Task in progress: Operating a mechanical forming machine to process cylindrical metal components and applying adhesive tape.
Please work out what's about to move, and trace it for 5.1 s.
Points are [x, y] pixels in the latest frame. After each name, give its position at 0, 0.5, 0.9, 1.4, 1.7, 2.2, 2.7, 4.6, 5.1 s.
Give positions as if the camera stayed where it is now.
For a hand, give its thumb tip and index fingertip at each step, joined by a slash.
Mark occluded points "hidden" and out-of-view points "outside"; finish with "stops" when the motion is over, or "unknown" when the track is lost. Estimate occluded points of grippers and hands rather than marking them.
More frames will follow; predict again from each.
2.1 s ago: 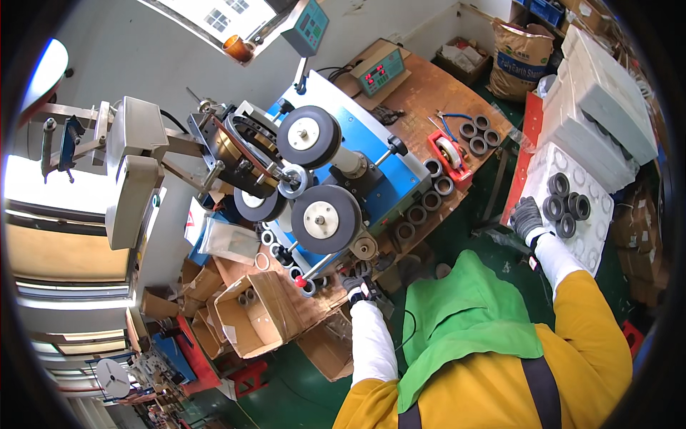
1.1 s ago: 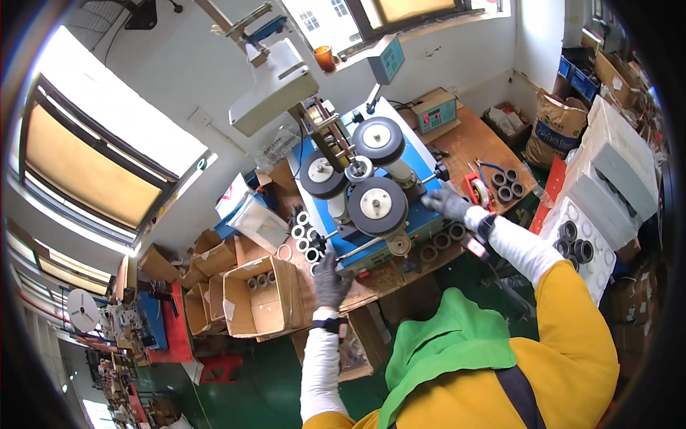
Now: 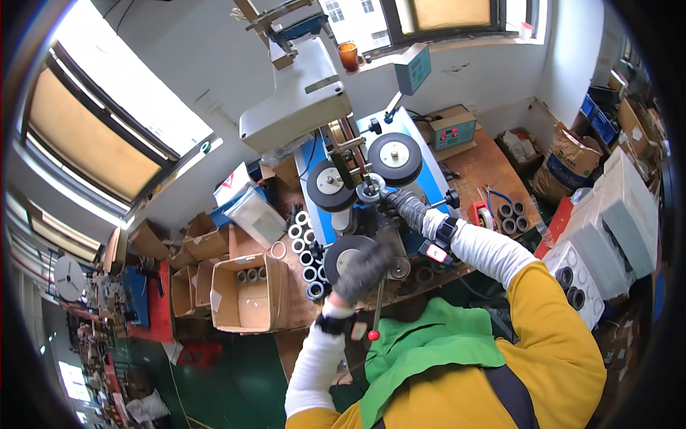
tape-wrapped metal ring: [370, 188] [370, 195] [370, 195] [389, 219] [421, 248] [371, 297] [336, 326] [310, 312] [310, 312]
dark metal ring: hidden hidden hidden hidden hidden hidden hidden [388, 234] [370, 194]
left hand: [397, 263]/[398, 251] [366, 190]/[366, 187] [368, 192]/[367, 188] [394, 226]/[384, 213] [431, 253]/[419, 246] [416, 332]/[412, 326] [341, 328]/[341, 324] [286, 385]/[289, 385] [275, 313]/[275, 305]
right hand: [381, 189]/[379, 201] [373, 177]/[377, 173] [363, 177]/[363, 169] [375, 189]/[377, 198] [396, 219]/[398, 222] [433, 311]/[437, 317] [482, 320]/[481, 324] [400, 241]/[385, 214] [378, 207]/[373, 172]

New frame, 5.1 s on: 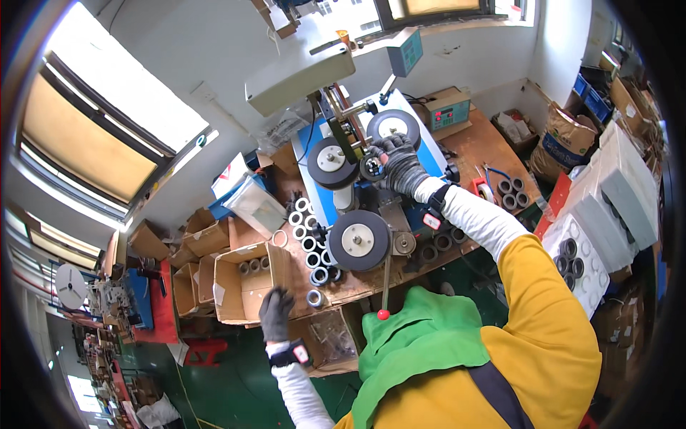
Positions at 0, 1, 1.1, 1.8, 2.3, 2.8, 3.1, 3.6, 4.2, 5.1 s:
lever with red knob: [386, 290] [386, 290] [386, 290] [361, 266] [356, 247] [358, 244] [357, 244] [355, 245] [358, 246] hidden
black roller wheel with white hub: [358, 240] [358, 240] [358, 240] [379, 214] [388, 202] stops
left hand: [280, 298]/[280, 289] [369, 178]/[375, 171] [351, 189]/[361, 184] [343, 264]/[349, 274] [338, 240]/[339, 241] [336, 243]/[334, 236] [334, 242]/[331, 233] [307, 262]/[297, 254] [339, 237]/[339, 229] [368, 184]/[366, 177]
right hand: [380, 183]/[374, 148] [386, 168]/[371, 157] [389, 162]/[374, 158] [392, 169]/[374, 157] [406, 158]/[395, 142] [462, 164]/[455, 153] [443, 151]/[437, 139] [323, 39]/[320, 34] [379, 166]/[379, 165] [423, 236]/[421, 233]

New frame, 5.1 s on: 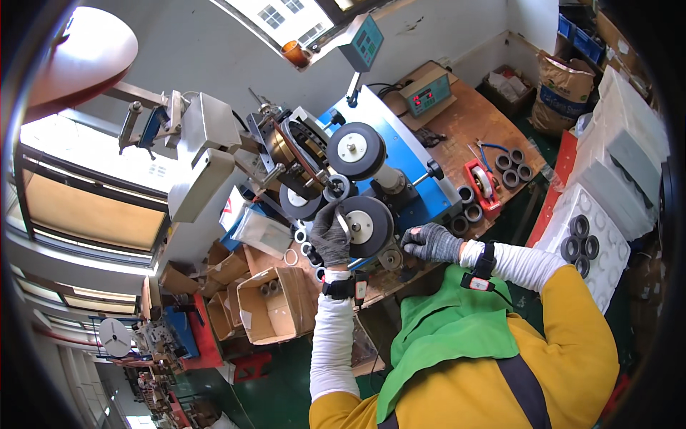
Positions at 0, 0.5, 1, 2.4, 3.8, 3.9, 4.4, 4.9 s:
small metal snips: [343, 225] [336, 218] [339, 225] hidden hidden [390, 302] [323, 379] [334, 362]
left hand: [339, 210]/[336, 203] [331, 201]/[330, 195] [338, 206]/[335, 202] [395, 262]/[394, 252] [411, 293]/[415, 293] [387, 306]/[392, 309] [323, 382]/[331, 380] [335, 366]/[343, 366]
right hand: [408, 248]/[407, 243] [407, 219]/[405, 214] [361, 176]/[359, 172] [334, 171]/[329, 162] [340, 173]/[330, 162] [344, 171]/[334, 161] [341, 173]/[334, 165] [340, 176]/[333, 167]

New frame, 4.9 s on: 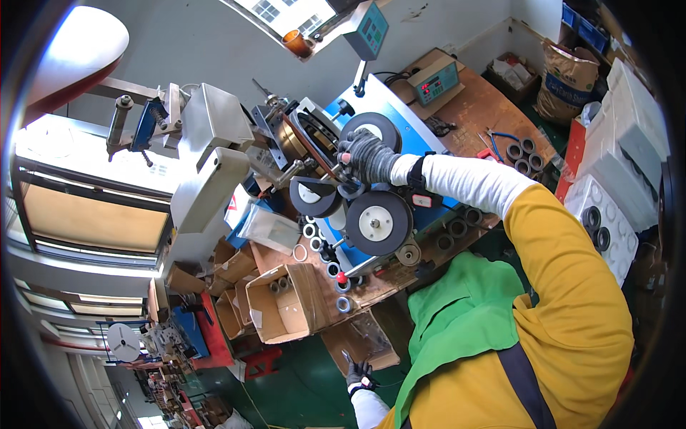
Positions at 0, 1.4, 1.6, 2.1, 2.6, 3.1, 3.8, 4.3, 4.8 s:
tape-wrapped metal ring: [344, 305] [344, 305] [344, 305] [344, 305] [344, 305] [344, 305] [361, 323] [374, 362] [362, 373]
small metal snips: [347, 358] [363, 354] [364, 354] [360, 346] [394, 301] [421, 294] [419, 298] [400, 355] [352, 364]
left hand: [349, 362]/[357, 361] [365, 359]/[370, 359] [366, 358]/[372, 358] [362, 353]/[367, 356] [392, 315]/[399, 307] [353, 317]/[350, 310] [365, 321]/[362, 314] [379, 360]/[364, 349] [359, 371]/[347, 361]
right hand: [353, 169]/[345, 159] [350, 166]/[345, 156] [351, 167]/[344, 156] [352, 162]/[346, 154] [399, 308]/[389, 297] [416, 305]/[417, 306] [410, 308]/[421, 302] [404, 362]/[406, 370] [384, 399]/[375, 398]

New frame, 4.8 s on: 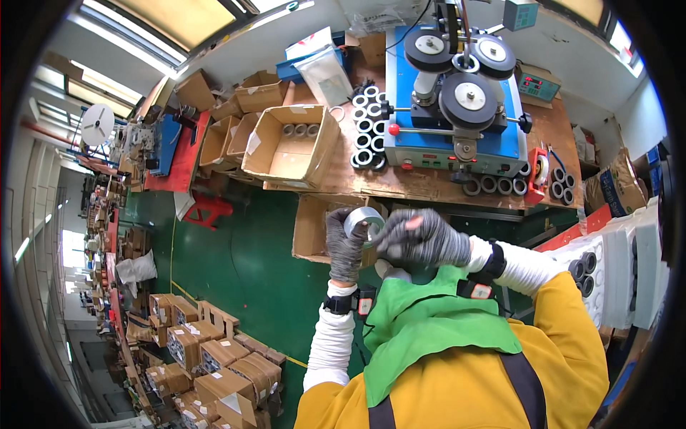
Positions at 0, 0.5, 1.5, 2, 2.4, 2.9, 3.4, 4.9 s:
tape-wrapped metal ring: [363, 225] [284, 231] [197, 200] [236, 229] [288, 240] [292, 250] [287, 268] [406, 200]
small metal snips: [362, 207] [309, 189] [225, 160] [316, 171] [353, 182] [392, 195] [423, 205] hidden
strip of clear tape: hidden hidden [208, 186] [271, 201] [303, 228] hidden hidden hidden
left hand: [361, 222]/[346, 210] [292, 236]/[284, 217] [197, 202]/[195, 196] [245, 230]/[232, 223] [290, 239]/[287, 236] [294, 249]/[292, 246] [289, 270]/[287, 270] [399, 211]/[404, 201]
right hand: [392, 254]/[383, 247] [299, 200]/[296, 207] [218, 174]/[216, 184] [307, 179]/[313, 183] [316, 222]/[318, 235] [310, 231]/[311, 243] [421, 208]/[423, 205] [529, 200]/[531, 203]

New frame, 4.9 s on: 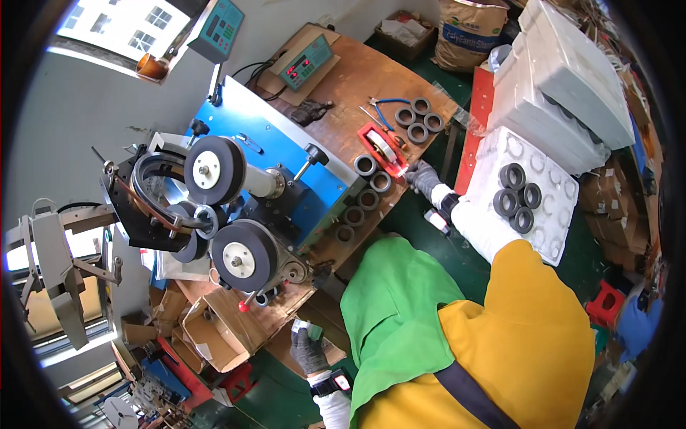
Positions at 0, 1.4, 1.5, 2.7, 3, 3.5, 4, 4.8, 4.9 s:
tape-wrapped metal ring: [308, 329] [313, 330] [312, 327] [321, 316] [321, 300] [329, 281] [328, 276] [331, 257] [331, 266]
left hand: [314, 334]/[308, 326] [307, 331]/[307, 324] [308, 328]/[308, 320] [319, 330]/[308, 310] [309, 322]/[304, 306] [306, 311]/[299, 304] [299, 303]/[289, 302] [333, 298]/[312, 286] [341, 290]/[318, 273]
right hand: [404, 175]/[408, 172] [392, 232]/[395, 237] [388, 237]/[391, 241] [324, 316]/[302, 294] [318, 299]/[311, 280] [329, 274]/[330, 265] [331, 270]/[334, 258] [335, 254]/[341, 245] [335, 257]/[342, 248]

